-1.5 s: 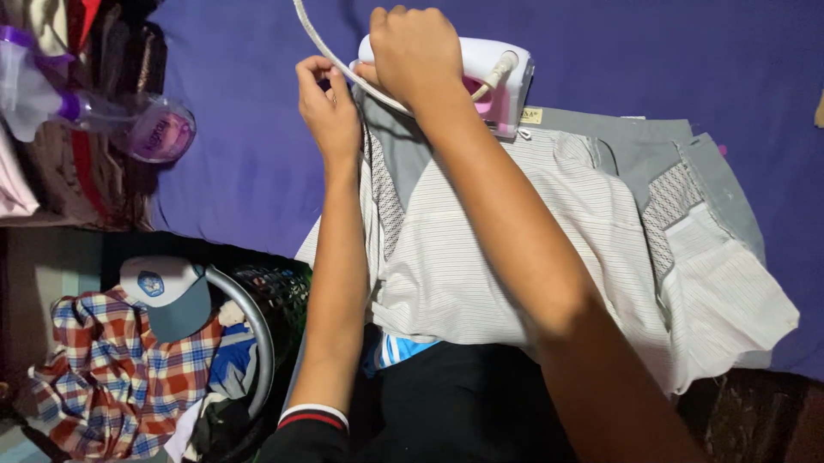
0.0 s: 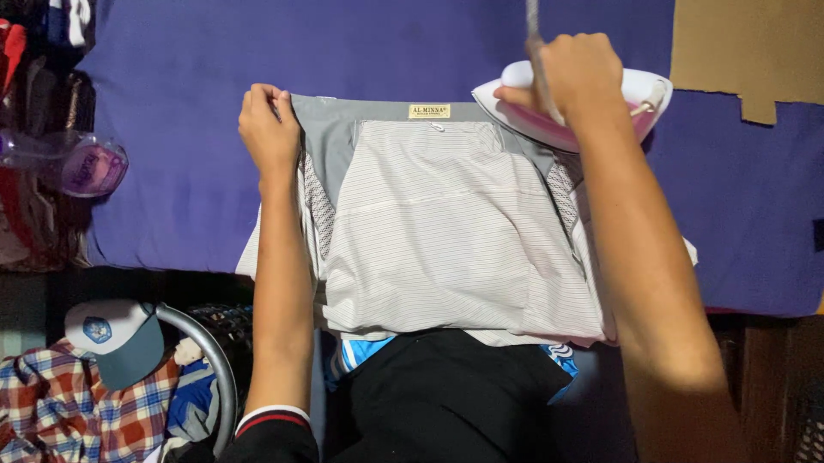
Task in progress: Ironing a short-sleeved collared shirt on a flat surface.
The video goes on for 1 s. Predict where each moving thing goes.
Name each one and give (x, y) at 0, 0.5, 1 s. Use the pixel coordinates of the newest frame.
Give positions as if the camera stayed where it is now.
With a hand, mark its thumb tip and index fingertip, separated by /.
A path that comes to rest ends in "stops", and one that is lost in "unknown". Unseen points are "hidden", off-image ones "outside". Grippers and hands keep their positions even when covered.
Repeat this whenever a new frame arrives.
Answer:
white and pink clothes iron: (578, 105) (472, 97) (381, 93)
right hand: (496, 100)/(540, 58) (389, 108)/(426, 62) (299, 111)/(329, 69)

